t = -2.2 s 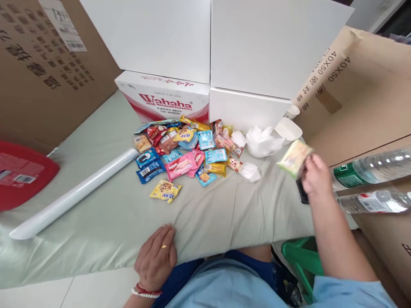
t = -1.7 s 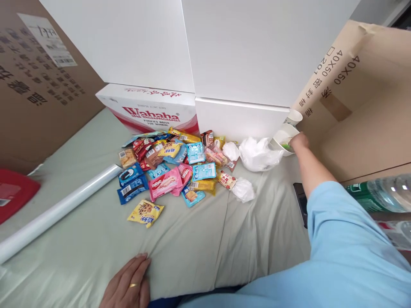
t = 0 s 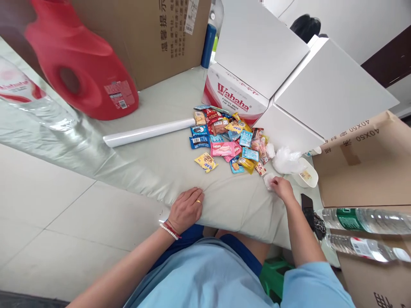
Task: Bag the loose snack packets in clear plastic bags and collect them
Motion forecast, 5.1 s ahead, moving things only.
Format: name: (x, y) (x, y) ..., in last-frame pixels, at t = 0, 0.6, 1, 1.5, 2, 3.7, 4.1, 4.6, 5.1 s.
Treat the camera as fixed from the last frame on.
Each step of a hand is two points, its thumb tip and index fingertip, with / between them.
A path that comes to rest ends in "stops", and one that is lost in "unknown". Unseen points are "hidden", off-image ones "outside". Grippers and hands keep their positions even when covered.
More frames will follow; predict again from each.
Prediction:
clear plastic bag: (271, 181) (238, 201) (236, 208) (251, 223) (233, 213) (215, 200) (216, 199) (236, 208) (243, 207)
left hand: (199, 201)/(206, 197) (235, 206)/(228, 207) (229, 202)/(219, 210) (241, 203)/(232, 207) (230, 201)/(221, 203) (164, 185)/(160, 186) (226, 223)/(229, 218) (210, 234)/(217, 227) (230, 206)/(234, 196)
right hand: (274, 183)/(274, 184) (251, 207)/(252, 209) (249, 208)/(249, 206) (265, 205)/(261, 206) (240, 201)/(237, 201) (251, 195)/(254, 199) (246, 211)/(252, 200) (258, 185)/(256, 185) (274, 173)/(270, 172)

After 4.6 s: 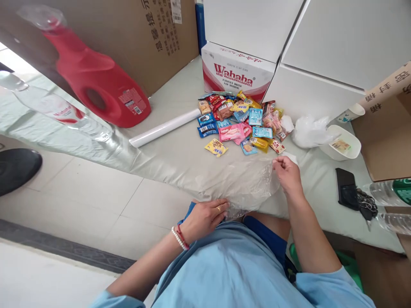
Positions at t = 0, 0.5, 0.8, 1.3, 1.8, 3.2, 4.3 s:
clear plastic bag: (247, 186) (253, 183) (239, 182) (239, 182) (239, 182) (239, 182) (233, 174)
pink wafer packets: (234, 133) (234, 133) (227, 133) (241, 135) (232, 128) (250, 171) (239, 175)
left hand: (226, 212)/(233, 206) (242, 185)/(246, 176) (243, 203)/(248, 190) (242, 203)/(248, 190) (243, 202)/(248, 189) (225, 202)/(221, 170) (191, 176)/(189, 169)
right hand: (273, 161)/(271, 163) (288, 144)/(285, 144) (233, 141)/(228, 128) (252, 134)/(241, 128) (241, 131)/(234, 121) (252, 183)/(244, 161) (257, 171)/(257, 172)

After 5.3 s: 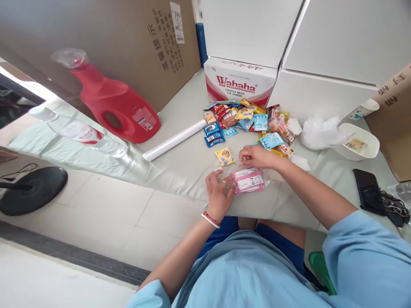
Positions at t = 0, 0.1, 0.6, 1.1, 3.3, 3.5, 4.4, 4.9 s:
clear plastic bag: (247, 178) (243, 181) (246, 186) (258, 183) hidden (346, 134) (360, 131) (360, 131)
pink wafer packets: (249, 181) (249, 181) (246, 186) (250, 182) hidden (345, 134) (360, 131) (360, 131)
clear plastic bag: (301, 163) (301, 163) (301, 163) (301, 163) (301, 163) (301, 163) (260, 192) (269, 186)
left hand: (232, 183)/(231, 178) (228, 181)/(221, 168) (214, 184)/(210, 172) (239, 188)/(242, 185) (218, 191)/(223, 186) (218, 192)/(222, 186) (271, 200)/(261, 189) (258, 186)/(250, 187)
right hand: (243, 164)/(241, 164) (247, 171)/(244, 173) (253, 195)/(243, 195) (253, 199)/(241, 193) unknown

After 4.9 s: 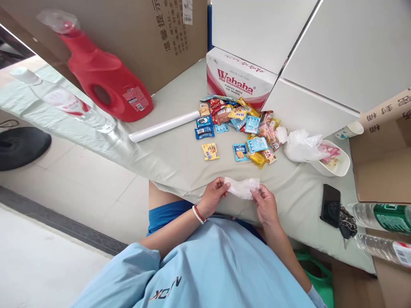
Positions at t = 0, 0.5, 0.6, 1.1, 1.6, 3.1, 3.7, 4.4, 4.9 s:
clear plastic bag: (243, 187) (243, 197) (240, 197) (235, 181) (241, 191) (217, 197) (232, 189) (228, 193) (228, 193)
light blue snack packets: (258, 145) (258, 145) (258, 145) (258, 145) (258, 145) (258, 145) (258, 145) (248, 148) (241, 151)
left hand: (232, 185)/(226, 185) (232, 182)/(229, 184) (228, 181)/(225, 184) (221, 180)/(217, 180) (207, 173)/(204, 174) (213, 191)/(211, 192) (208, 179)/(214, 173) (228, 189)/(231, 177) (228, 189)/(231, 177)
right hand: (254, 187)/(254, 188) (261, 189)/(262, 190) (270, 188)/(271, 188) (250, 180)/(251, 180) (277, 201)/(276, 201) (221, 182)/(222, 177) (258, 182)/(258, 183) (257, 142)/(252, 140) (241, 152)/(246, 150)

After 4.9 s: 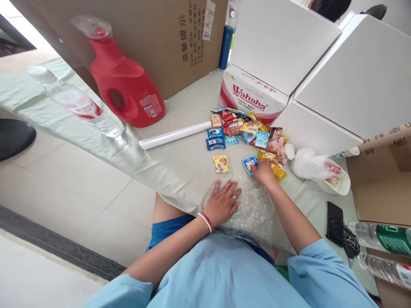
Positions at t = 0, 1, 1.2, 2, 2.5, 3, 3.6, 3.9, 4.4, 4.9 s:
light blue snack packets: (251, 164) (229, 142) (242, 153) (243, 198) (241, 203) (238, 205) (241, 206) (243, 207) (252, 197) (245, 199)
left hand: (240, 204)/(242, 191) (238, 204)/(241, 192) (238, 204)/(241, 192) (226, 199)/(230, 191) (227, 201)/(233, 198) (222, 206)/(227, 195) stops
right hand: (251, 165)/(255, 163) (227, 143)/(231, 141) (240, 154)/(245, 153) (251, 202)/(246, 195) (246, 208)/(248, 193) (241, 215)/(241, 196) (245, 216)/(242, 200) (249, 217)/(247, 203) (256, 208)/(255, 193) (247, 213)/(245, 194)

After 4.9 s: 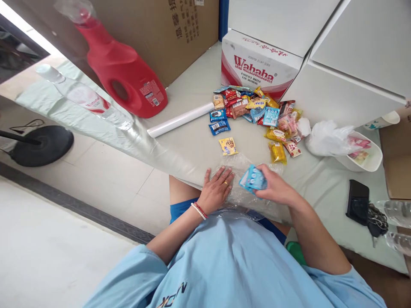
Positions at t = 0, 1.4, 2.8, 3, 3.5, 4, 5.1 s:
clear plastic bag: (245, 187) (241, 177) (235, 175) (232, 179) (264, 184) (379, 163) (375, 161)
light blue snack packets: (254, 179) (239, 179) (233, 174) (230, 179) (262, 184) (377, 163) (375, 161)
small crumpled plastic bag: (304, 127) (304, 127) (304, 127) (304, 127) (304, 127) (304, 127) (312, 117)
left hand: (230, 186)/(235, 174) (221, 166)/(210, 148) (237, 192)/(240, 194) (224, 184)/(227, 177) (258, 192)/(263, 188) (232, 175)/(235, 170) (228, 174)/(230, 170)
right hand: (256, 192)/(253, 174) (243, 164)/(244, 157) (243, 173)/(238, 173) (239, 175)/(234, 174) (269, 184)/(261, 183) (396, 164)/(389, 156) (312, 120)/(313, 122)

